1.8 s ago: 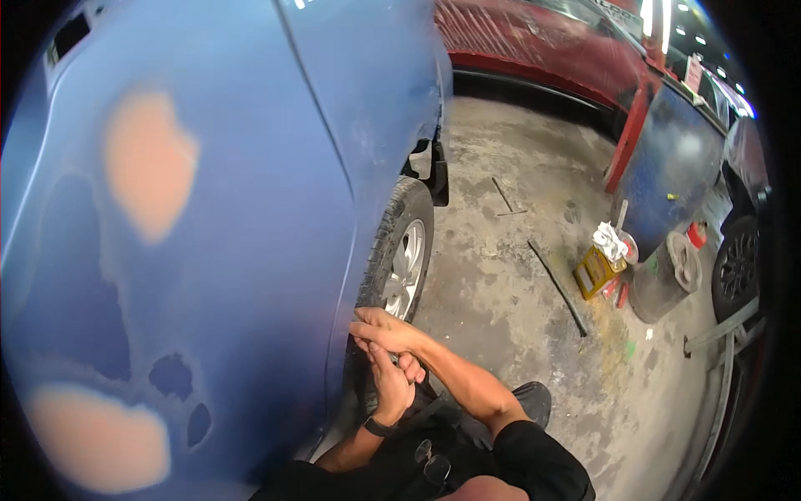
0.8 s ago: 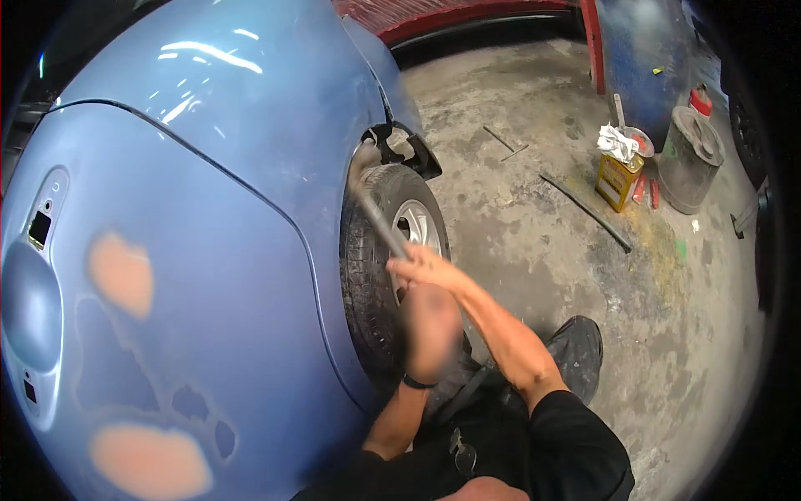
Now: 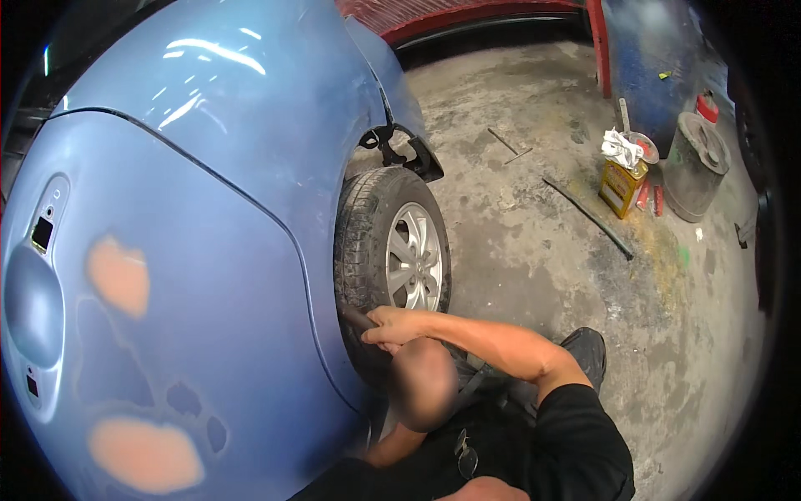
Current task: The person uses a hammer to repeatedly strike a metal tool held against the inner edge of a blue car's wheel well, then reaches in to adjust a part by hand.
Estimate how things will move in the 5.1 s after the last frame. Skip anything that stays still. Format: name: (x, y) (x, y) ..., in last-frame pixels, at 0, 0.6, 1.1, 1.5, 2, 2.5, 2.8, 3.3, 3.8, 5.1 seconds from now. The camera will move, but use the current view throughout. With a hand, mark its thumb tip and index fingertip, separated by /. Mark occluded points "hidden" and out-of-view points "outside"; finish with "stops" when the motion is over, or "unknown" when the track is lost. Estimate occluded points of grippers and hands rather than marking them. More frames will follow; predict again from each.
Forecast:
metal-handled hammer: (357, 321) (408, 247) (359, 319) (368, 270) (359, 291) (362, 336) (367, 250) (360, 310) (362, 294) (360, 320)
left hand: (381, 343)/(418, 351) (436, 313)/(462, 320) (388, 341)/(420, 348) (399, 309)/(428, 316) (394, 316)/(422, 314) (386, 352)/(415, 346) (404, 302)/(433, 305) (393, 341)/(421, 339) (393, 328)/(422, 334) (381, 336)/(409, 339)
right hand: (364, 339)/(379, 339) (419, 293)/(424, 298) (368, 339)/(383, 339) (376, 294)/(386, 296) (371, 307)/(382, 308) (364, 347)/(379, 348) (377, 271)/(391, 274) (370, 332)/(383, 337) (371, 322)/(387, 327) (363, 329)/(379, 336)

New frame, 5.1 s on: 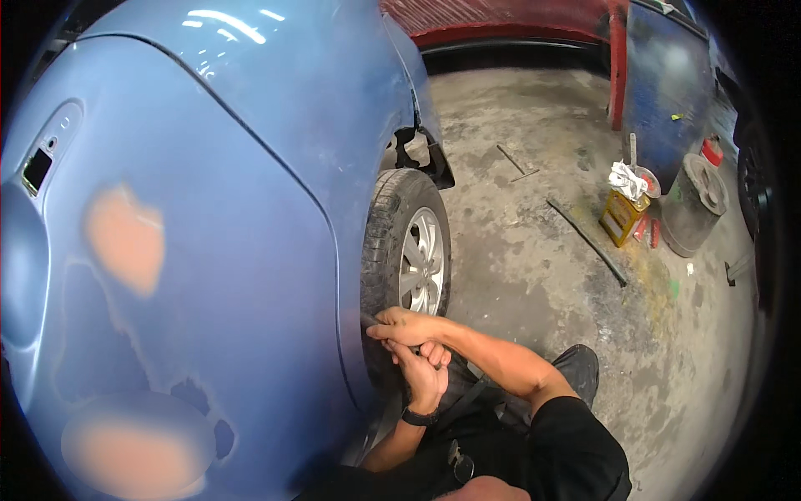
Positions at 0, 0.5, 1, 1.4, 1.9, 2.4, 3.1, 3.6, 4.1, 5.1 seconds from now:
metal-handled hammer: (368, 321) (372, 310) (388, 273) (370, 272) (371, 292) (412, 248) (410, 253) (476, 258) (508, 299) (519, 317)
left hand: (388, 339)/(415, 344) (398, 329)/(426, 334) (415, 313)/(440, 322) (400, 291)/(426, 295) (395, 311)/(422, 314) (436, 299)/(458, 301) (431, 310)/(459, 314) (420, 238)/(414, 234) (360, 158)/(354, 157) (368, 164)/(360, 162)
right hand: (371, 331)/(385, 339) (377, 322)/(389, 329) (397, 297)/(405, 304) (381, 292)/(395, 295) (378, 306)/(390, 310) (419, 279)/(423, 288) (415, 287)/(423, 288) (486, 285)/(492, 294) (503, 309)/(504, 316) (516, 329)/(516, 333)

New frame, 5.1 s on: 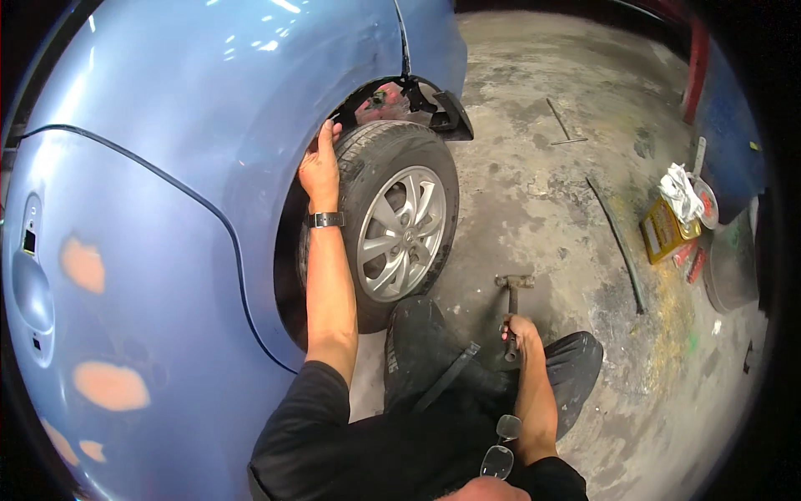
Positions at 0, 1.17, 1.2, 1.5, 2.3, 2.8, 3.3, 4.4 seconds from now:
left hand: (329, 124)/(325, 121) (329, 131)/(334, 127) (328, 132)/(335, 129) (313, 136)/(313, 126) (308, 138)/(308, 129) (315, 127)/(317, 121) (324, 123)/(323, 112) (370, 90)/(376, 86)

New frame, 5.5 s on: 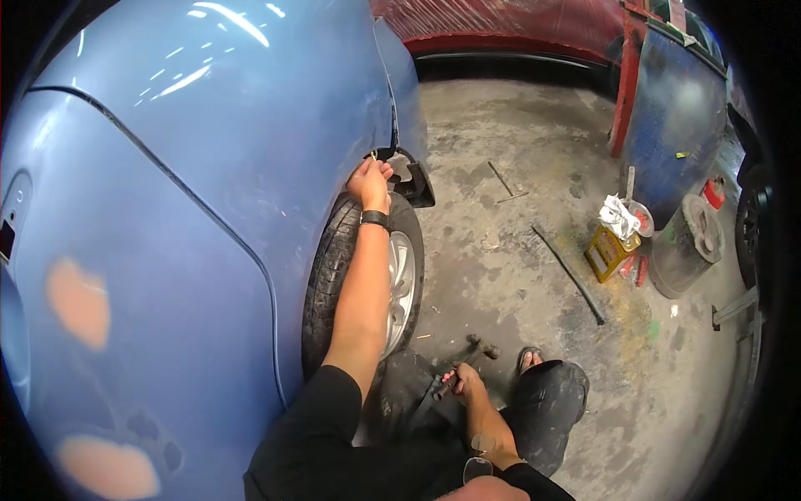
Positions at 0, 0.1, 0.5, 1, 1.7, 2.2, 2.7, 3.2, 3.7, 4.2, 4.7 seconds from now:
metal-handled hammer: (463, 362) (459, 359) (458, 357) (459, 358) (464, 360) (463, 351) (451, 373) (450, 371) (463, 377) (464, 322) (383, 283)
left hand: (375, 160)/(378, 160) (387, 172)/(392, 176) (365, 163)/(353, 159) (367, 149)/(369, 150) (358, 166)/(357, 153) (424, 201)/(418, 182) (431, 276)/(420, 275) (446, 340)/(441, 338) (445, 349)/(438, 352) (450, 364)/(458, 377) (400, 358)/(415, 369)
right hand: (454, 364)/(449, 367) (450, 362)/(445, 364) (451, 353)/(445, 358) (448, 359)/(443, 362) (466, 350)/(459, 355) (458, 352)/(455, 357) (445, 362)/(455, 372) (423, 311)/(436, 295) (465, 356)/(471, 371) (455, 335)/(459, 342) (375, 328)/(377, 327)

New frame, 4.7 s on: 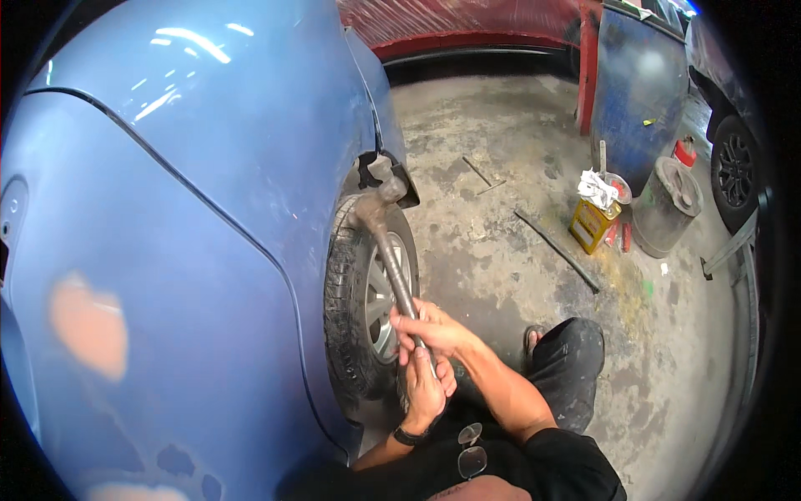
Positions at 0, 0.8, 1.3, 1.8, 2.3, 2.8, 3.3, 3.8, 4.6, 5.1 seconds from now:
metal-handled hammer: (396, 276) (344, 266) (368, 231) (348, 253) (342, 269) (353, 266) (356, 259) (370, 246) (356, 265) (388, 244)
left hand: (420, 348)/(436, 357) (362, 293)/(377, 298) (386, 280)/(398, 289) (378, 280)/(390, 286) (367, 294)/(383, 297) (394, 299)/(403, 302) (385, 302)/(400, 305) (400, 283)/(412, 289) (395, 307)/(407, 312) (412, 295)/(426, 299)
right hand: (394, 321)/(394, 321) (339, 286)/(349, 291) (363, 271)/(371, 280) (348, 275)/(356, 282) (339, 292)/(351, 300) (360, 296)/(370, 302) (360, 289)/(366, 299) (377, 262)/(379, 266) (363, 298)/(372, 303) (390, 275)/(393, 286)

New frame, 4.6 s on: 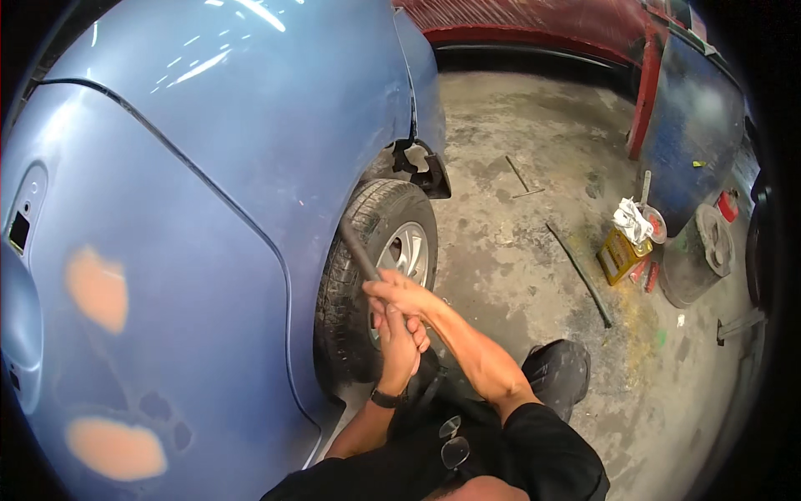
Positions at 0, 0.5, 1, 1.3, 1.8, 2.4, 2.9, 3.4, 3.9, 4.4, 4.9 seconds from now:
metal-handled hammer: (362, 257) (396, 242) (353, 259) (375, 243) (373, 233) (379, 235) (368, 251) (374, 256) (378, 262) (380, 245) (343, 301)
left hand: (394, 304)/(405, 310) (414, 295)/(427, 302) (377, 290)/(394, 299) (390, 286)/(405, 289) (409, 267)/(428, 263) (412, 263)/(426, 271) (401, 272)/(412, 269) (405, 288)/(411, 281) (405, 305)/(421, 310) (413, 282)/(434, 295) (377, 323)/(398, 327)
right hand: (365, 288)/(374, 294) (397, 271)/(398, 282) (359, 272)/(370, 282) (373, 268)/(383, 276) (379, 260)/(386, 269) (389, 260)/(396, 268) (370, 264)/(383, 270) (378, 275)/(388, 283) (380, 287)/(388, 292) (390, 270)/(398, 278) (348, 317)/(358, 323)

